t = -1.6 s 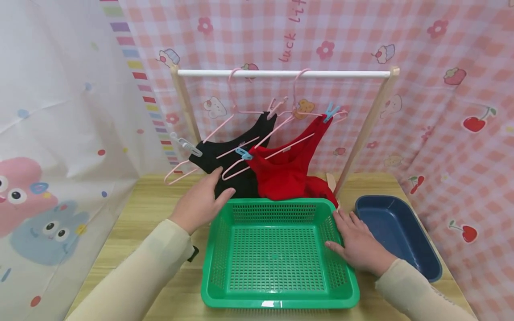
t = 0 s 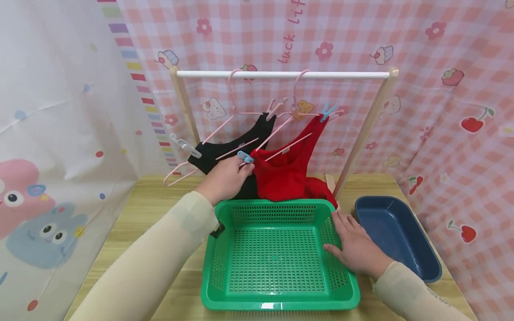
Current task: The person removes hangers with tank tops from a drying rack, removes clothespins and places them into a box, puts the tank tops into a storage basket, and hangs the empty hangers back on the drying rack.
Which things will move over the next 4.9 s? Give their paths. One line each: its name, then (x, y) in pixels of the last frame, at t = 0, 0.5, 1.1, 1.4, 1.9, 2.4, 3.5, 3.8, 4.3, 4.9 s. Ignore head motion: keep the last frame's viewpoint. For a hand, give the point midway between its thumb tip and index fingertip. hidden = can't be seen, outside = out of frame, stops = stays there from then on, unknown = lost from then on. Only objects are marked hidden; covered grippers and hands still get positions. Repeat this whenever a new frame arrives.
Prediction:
pink plastic hanger: (291, 117) (290, 115) (288, 115) (284, 118) (279, 132) (277, 149) (279, 181) (281, 186) (283, 193) (286, 198)
red tank top: (285, 174) (285, 174) (285, 174) (284, 176) (286, 182) (290, 185) (290, 190) (289, 192) (287, 196) (286, 200)
blue clothespin: (245, 157) (243, 154) (238, 159) (234, 164) (230, 174) (227, 189) (227, 216) (228, 220) (230, 225) (231, 227)
blue clothespin: (326, 112) (326, 109) (329, 104) (326, 107) (326, 121) (324, 139) (325, 176) (326, 180) (329, 186) (331, 192)
left hand: (251, 169) (251, 163) (247, 167) (244, 172) (241, 184) (238, 198) (237, 224) (238, 229) (237, 235) (236, 238)

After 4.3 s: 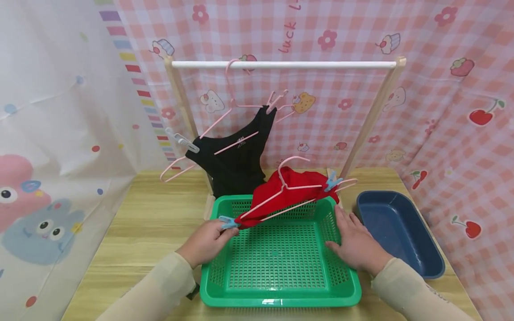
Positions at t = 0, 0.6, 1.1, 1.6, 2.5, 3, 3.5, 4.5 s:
pink plastic hanger: (284, 189) (287, 194) (292, 199) (296, 203) (301, 210) (300, 208) (301, 212) (298, 213)
red tank top: (288, 193) (287, 196) (285, 196) (286, 196) (286, 199) (284, 199) stops
blue clothespin: (229, 222) (230, 225) (231, 227) (235, 229) stops
blue clothespin: (332, 182) (334, 188) (336, 193) (337, 200) (338, 207) (339, 209) (340, 210) (339, 216)
right hand: (325, 222) (325, 221) (327, 221) (342, 234) (306, 167) (290, 174) (303, 166) (284, 184)

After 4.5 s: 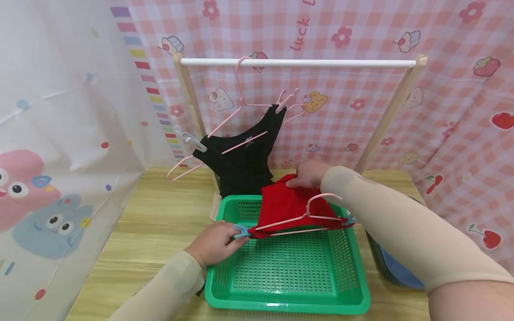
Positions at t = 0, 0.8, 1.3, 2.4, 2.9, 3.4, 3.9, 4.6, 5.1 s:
red tank top: (293, 205) (292, 207) (292, 207) (291, 207) (291, 213) (291, 213) (291, 213) (291, 215) (293, 217)
right hand: (292, 185) (292, 190) (291, 186) (298, 208) (289, 192) (287, 202) (293, 190) (299, 205) (290, 207)

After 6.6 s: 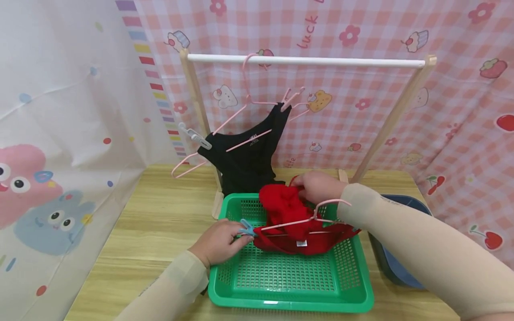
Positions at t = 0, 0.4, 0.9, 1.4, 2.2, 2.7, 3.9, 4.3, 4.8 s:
red tank top: (296, 222) (296, 222) (295, 224) (295, 225) (295, 227) (297, 227) (297, 237) stops
blue clothespin: hidden hidden hidden hidden (357, 232) (359, 232) (358, 228) (359, 237) (365, 239)
right hand: (291, 193) (295, 207) (290, 204) (292, 196) (296, 191) (296, 205) (293, 212) (301, 220) (294, 214)

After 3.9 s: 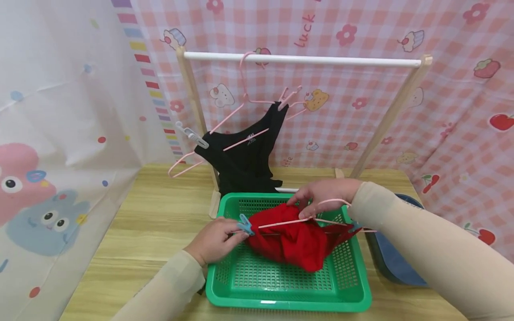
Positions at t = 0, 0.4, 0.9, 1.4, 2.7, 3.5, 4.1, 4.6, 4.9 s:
pink plastic hanger: (312, 218) (315, 222) (316, 226) (317, 230) (308, 210) stops
red tank top: (295, 236) (297, 241) (297, 239) (301, 249) (295, 237) stops
blue clothespin: (355, 226) (356, 235) (362, 237) (368, 245) (353, 217) stops
right hand: (290, 211) (299, 218) (291, 213) (294, 235) (326, 202) (346, 216) stops

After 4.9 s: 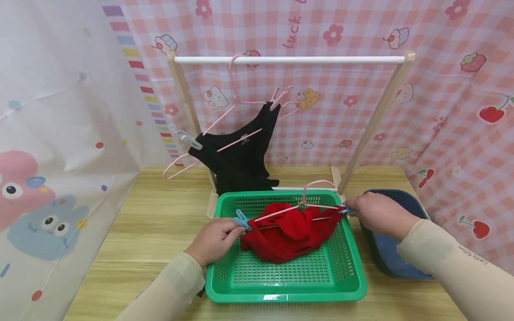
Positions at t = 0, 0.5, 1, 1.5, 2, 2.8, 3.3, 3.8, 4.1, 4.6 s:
blue clothespin: (346, 210) (347, 210) (347, 209) (347, 209) (349, 205) (352, 201) (388, 199) (413, 211) (413, 211) (402, 217)
right hand: (343, 213) (343, 213) (343, 210) (345, 208) (351, 204) (361, 206) (385, 207) (406, 220) (407, 220) (397, 222)

